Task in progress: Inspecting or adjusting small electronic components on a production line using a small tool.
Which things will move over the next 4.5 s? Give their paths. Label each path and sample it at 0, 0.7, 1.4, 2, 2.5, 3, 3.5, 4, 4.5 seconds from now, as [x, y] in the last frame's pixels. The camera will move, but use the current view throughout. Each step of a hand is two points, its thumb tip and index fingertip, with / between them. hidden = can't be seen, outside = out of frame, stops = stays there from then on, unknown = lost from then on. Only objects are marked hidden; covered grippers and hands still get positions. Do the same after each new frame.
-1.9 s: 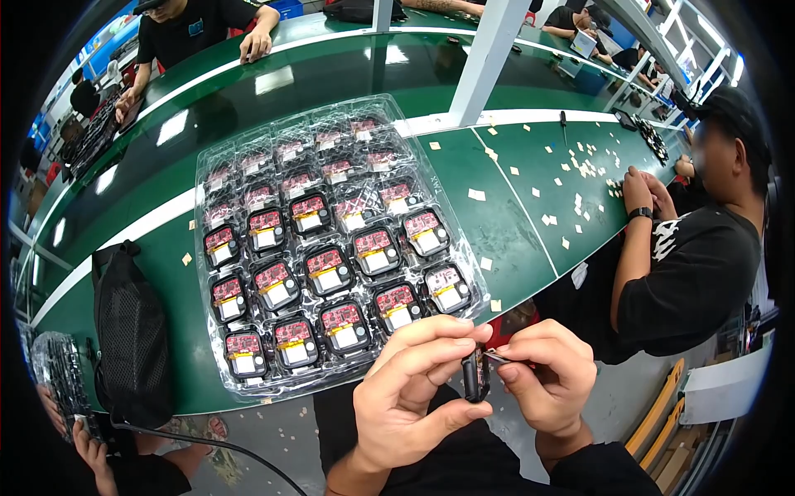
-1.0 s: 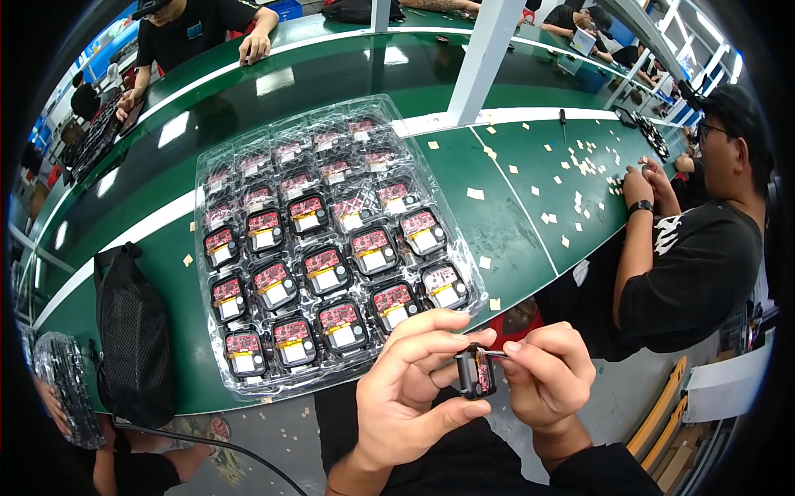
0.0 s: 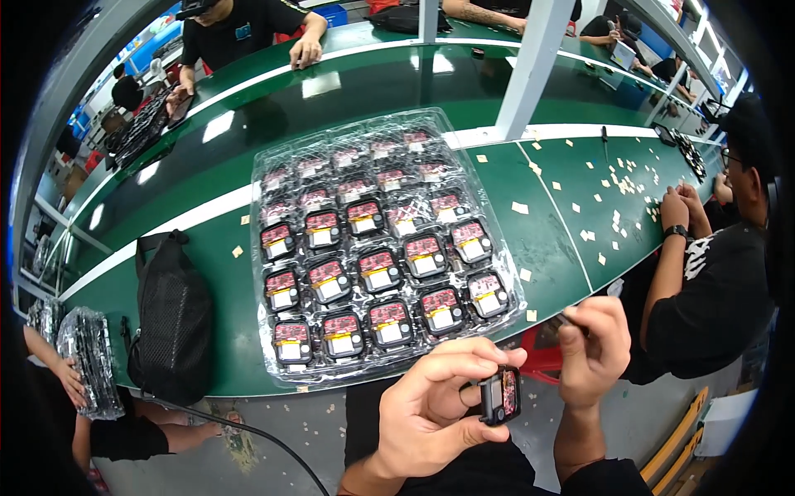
black smartwatch case with red circuit board: [501, 396] hidden hidden hidden [401, 206] [398, 208] [410, 207] stops
metal tweezers: [566, 322] [532, 253] [538, 255] [525, 266] [515, 271] [516, 275] [521, 273] [515, 269] [514, 268]
left hand: [513, 438]/[482, 364] [433, 217]/[420, 193] [418, 228]/[422, 215] [414, 222]/[408, 208] [395, 223]/[399, 202] [386, 226]/[395, 202] [390, 248]/[400, 214] [514, 377]/[530, 351] [579, 430]/[604, 428]
right hand: [556, 324]/[569, 310] [535, 259]/[533, 253] [541, 263]/[540, 256] [524, 271]/[526, 261] [512, 274]/[513, 261] stops

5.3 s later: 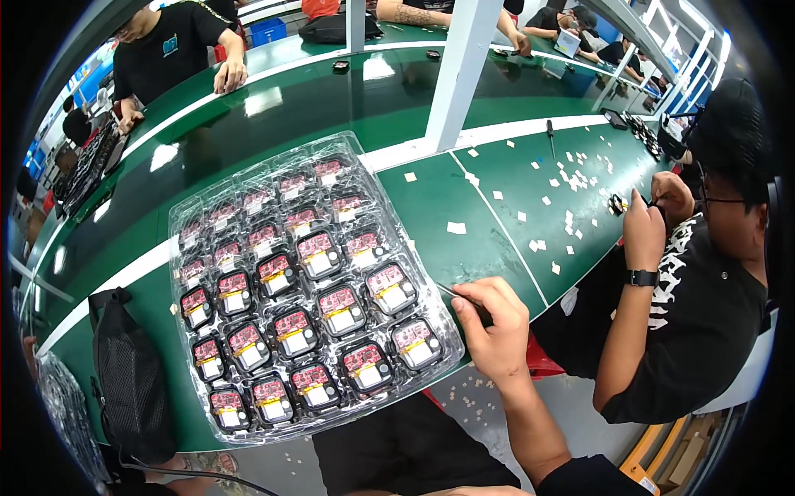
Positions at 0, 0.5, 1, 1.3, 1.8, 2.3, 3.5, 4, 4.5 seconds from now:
left hand: outside outside outside outside outside outside outside/[506, 490] [493, 456]/[510, 411] [490, 470]/[510, 424]

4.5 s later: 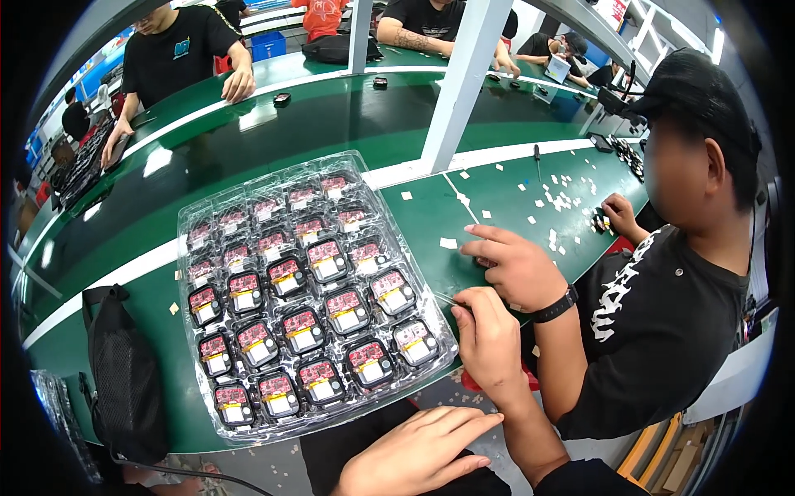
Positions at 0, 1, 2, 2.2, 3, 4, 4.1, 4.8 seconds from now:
metal tweezers: [456, 303] [547, 377] [457, 388] [457, 387] [459, 385] [481, 280] [468, 276] [468, 280]
black smartwatch case with red circuit board: hidden [510, 341] [423, 408] [429, 411] [432, 410] [361, 436] [368, 389] hidden
left hand: [483, 462]/[500, 417] [477, 448]/[470, 405] [448, 458]/[415, 367] [455, 458]/[422, 370] [453, 441]/[426, 365] [407, 468]/[343, 401] [409, 427]/[352, 352] [372, 240]/[360, 226]
right hand: [457, 309]/[460, 299] [488, 370]/[530, 316] [459, 388]/[464, 379] [462, 387]/[466, 379] [466, 384]/[467, 375] [481, 296]/[479, 283] [468, 283]/[463, 273] [468, 287]/[463, 275]

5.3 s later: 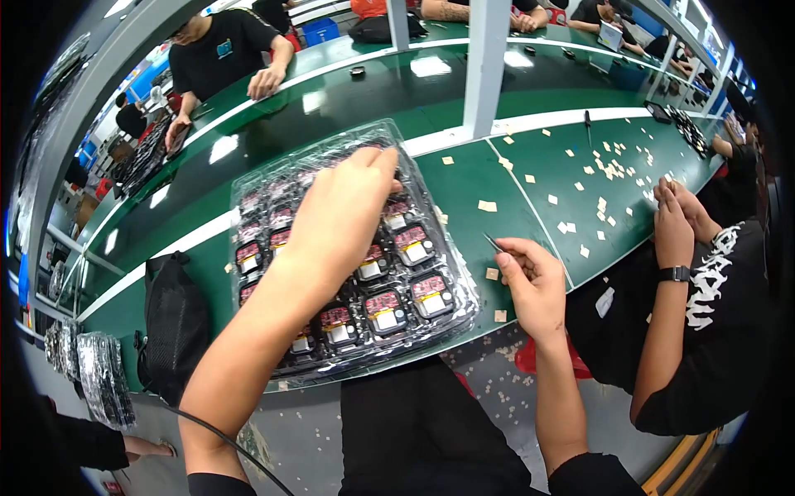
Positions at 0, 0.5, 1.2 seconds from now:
left hand: [369, 185]/[389, 156] [382, 198]/[384, 179] [379, 211]/[392, 194]

